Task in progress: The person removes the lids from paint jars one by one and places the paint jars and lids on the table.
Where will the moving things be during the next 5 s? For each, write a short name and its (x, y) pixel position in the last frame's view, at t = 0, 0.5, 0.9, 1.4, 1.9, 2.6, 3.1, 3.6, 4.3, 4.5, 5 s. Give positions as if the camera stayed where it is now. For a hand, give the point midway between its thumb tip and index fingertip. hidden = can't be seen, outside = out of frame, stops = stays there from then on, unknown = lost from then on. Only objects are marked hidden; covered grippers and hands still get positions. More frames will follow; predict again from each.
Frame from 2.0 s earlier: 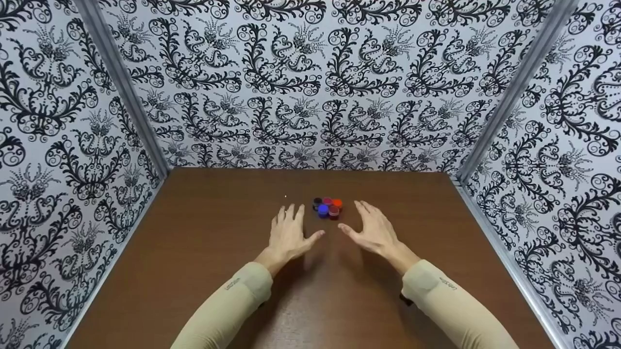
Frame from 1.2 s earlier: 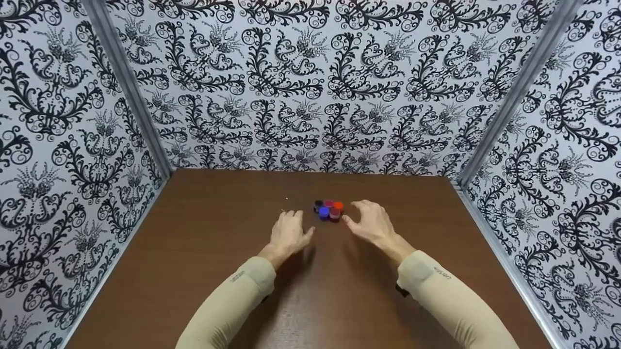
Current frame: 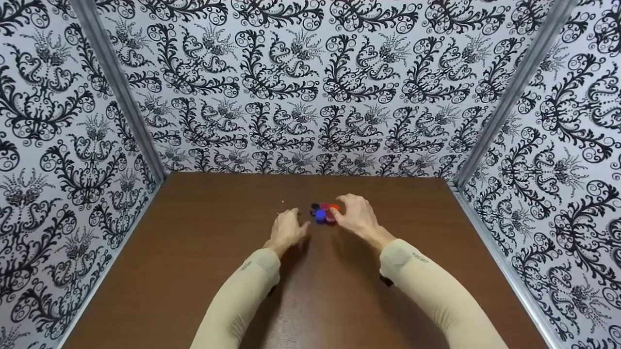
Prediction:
left hand: (306, 221) (308, 216) (309, 213) (312, 214) (313, 214) (315, 212) (313, 212) (314, 209) (324, 213) (324, 212) (327, 218)
right hand: (336, 207) (330, 206) (328, 204) (329, 204) (329, 205) (330, 210) (331, 209) (330, 206) (326, 205) (326, 206) (324, 213)

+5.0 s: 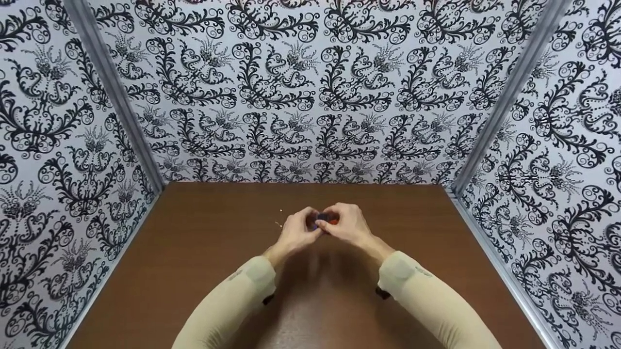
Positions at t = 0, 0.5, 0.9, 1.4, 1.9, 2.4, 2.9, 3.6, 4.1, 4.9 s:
black paint jar: (314, 221) (314, 228) stops
black jar lid: (321, 217) (320, 223) (324, 227) stops
left hand: (324, 226) (324, 233) (326, 237) (333, 237) (330, 240) stops
right hand: (321, 221) (320, 228) stops

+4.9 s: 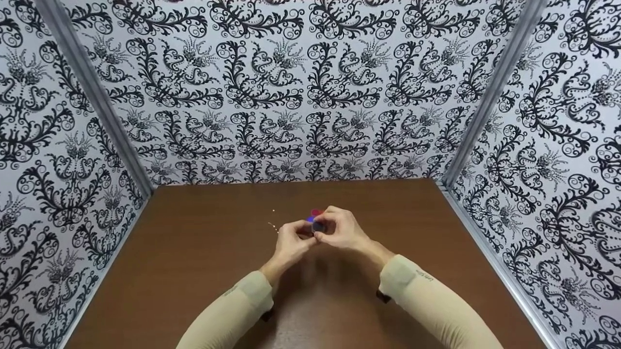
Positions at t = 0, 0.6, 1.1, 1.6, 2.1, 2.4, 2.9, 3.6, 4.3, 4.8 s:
black paint jar: (310, 230) (306, 228) (308, 231) (306, 231) (306, 231) (307, 230) (305, 230) (301, 231) (298, 229) (298, 228)
left hand: (322, 236) (318, 233) (320, 236) (318, 235) (318, 236) (318, 235) (314, 234) (311, 236) (310, 232) (309, 231)

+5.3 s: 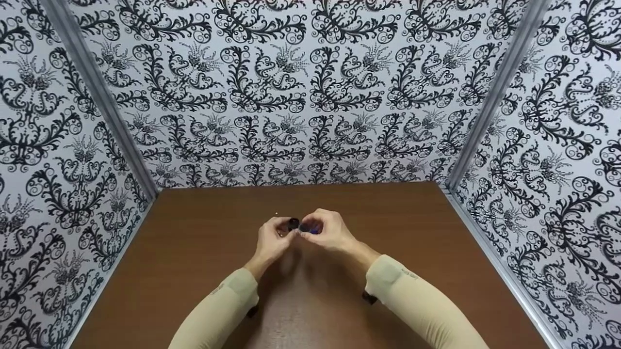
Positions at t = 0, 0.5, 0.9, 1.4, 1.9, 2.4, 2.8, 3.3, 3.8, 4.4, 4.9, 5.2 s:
black paint jar: (292, 224) (281, 219) (269, 216) (256, 218) (248, 223) (248, 227) (246, 229) (247, 227) hidden hidden (249, 230) (249, 230)
black jar lid: (304, 228) (293, 242) (286, 248) (278, 256) (270, 261) (261, 272) stops
left hand: (297, 228) (286, 223) (274, 221) (262, 223) (253, 227) (252, 231) (250, 232) (251, 232) (257, 221) (274, 215) (293, 224) (300, 228)
right hand: (303, 233) (292, 246) (286, 253) (278, 261) (270, 266) (262, 277) (263, 278) (264, 277) (280, 255) (312, 229) (328, 222) (332, 220)

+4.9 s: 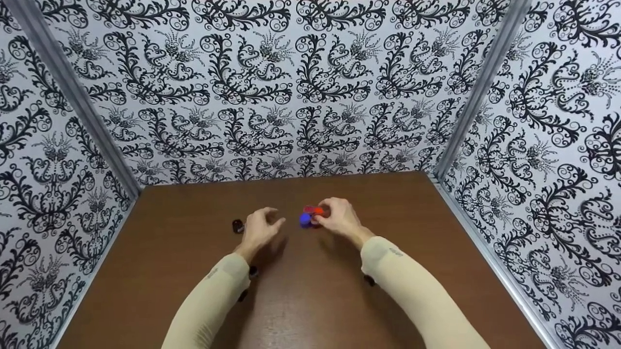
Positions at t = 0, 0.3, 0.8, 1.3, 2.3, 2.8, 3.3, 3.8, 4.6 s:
left hand: (283, 219) (290, 223) (297, 224) (301, 224) (309, 224) (308, 224) (306, 224) (314, 224) (315, 226)

